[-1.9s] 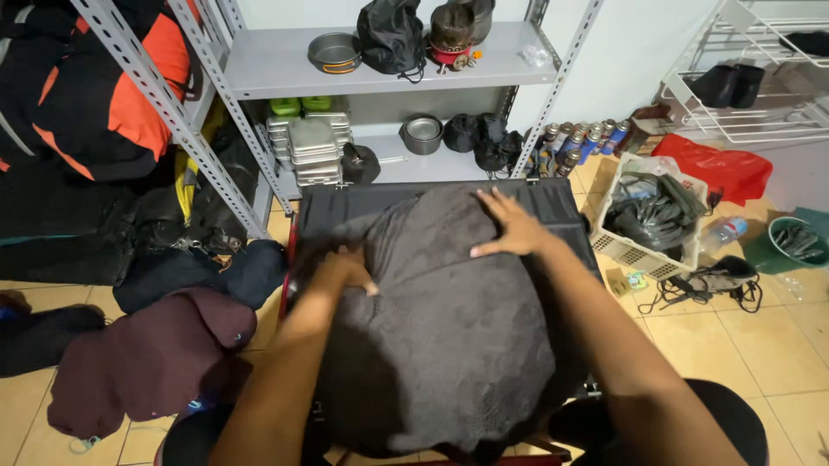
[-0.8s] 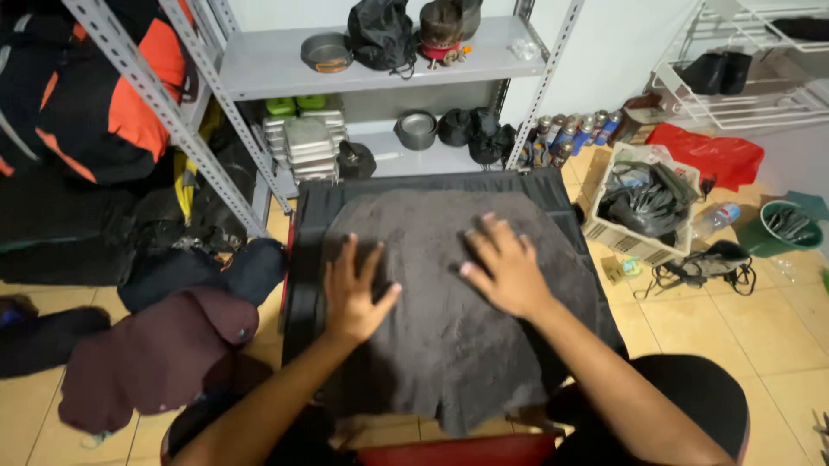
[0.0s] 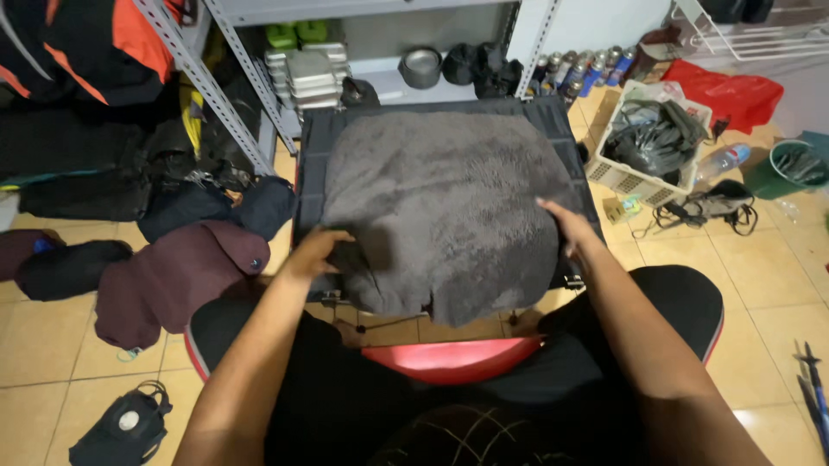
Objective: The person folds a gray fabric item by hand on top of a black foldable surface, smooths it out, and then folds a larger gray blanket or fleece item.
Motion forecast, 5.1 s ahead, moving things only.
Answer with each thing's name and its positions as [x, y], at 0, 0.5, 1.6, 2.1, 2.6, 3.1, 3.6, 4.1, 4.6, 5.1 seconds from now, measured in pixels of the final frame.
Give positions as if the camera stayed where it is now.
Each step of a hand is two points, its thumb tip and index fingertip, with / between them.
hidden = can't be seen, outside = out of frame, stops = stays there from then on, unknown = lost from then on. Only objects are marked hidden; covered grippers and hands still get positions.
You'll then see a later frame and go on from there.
gray fleece blanket: [444, 214] [451, 207] [444, 186] [434, 208] [439, 214] [442, 216] [443, 222] [444, 214] [445, 217] [449, 220]
left hand: [354, 240]/[339, 232] [327, 258]/[345, 244] [423, 232]/[424, 231] [373, 193]/[347, 173] [341, 190]/[321, 202] [345, 200]/[330, 212] [341, 220]/[327, 241] [407, 185]/[402, 153] [394, 219]/[378, 195] [407, 207]/[397, 176]
right hand: [522, 199]/[554, 218] [542, 198]/[563, 187] [472, 227]/[464, 222] [514, 176]/[531, 163] [547, 181]/[565, 195] [535, 181]/[543, 194] [531, 169]/[536, 182] [421, 182]/[424, 159] [503, 147]/[518, 134] [516, 149]/[525, 136]

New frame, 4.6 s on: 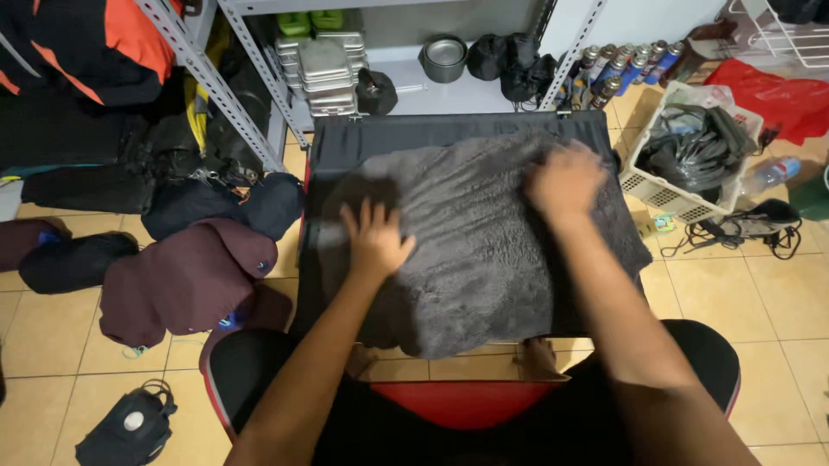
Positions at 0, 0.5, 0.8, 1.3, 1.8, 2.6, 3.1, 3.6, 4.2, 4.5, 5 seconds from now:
gray fleece blanket: [469, 239] [472, 241] [476, 238] [471, 240] [466, 238] [471, 239] [471, 239] [475, 243] [477, 238] [496, 224] [762, 249]
left hand: [413, 240]/[397, 213] [428, 227]/[419, 192] [449, 217]/[438, 193] [442, 234]/[418, 202] [318, 239]/[298, 229] [371, 216]/[338, 226] [390, 213]/[376, 218] [403, 192]/[392, 184] [412, 210]/[420, 228] [429, 199]/[454, 211] [654, 201]/[659, 213]
right hand: [538, 166]/[556, 151] [551, 165]/[562, 150] [482, 195]/[478, 170] [535, 212]/[551, 193] [594, 222]/[621, 199] [594, 197]/[593, 203] [570, 232]/[581, 221] [545, 175]/[519, 187] [547, 215]/[531, 210] [591, 225]/[569, 226] [743, 303]/[710, 298]

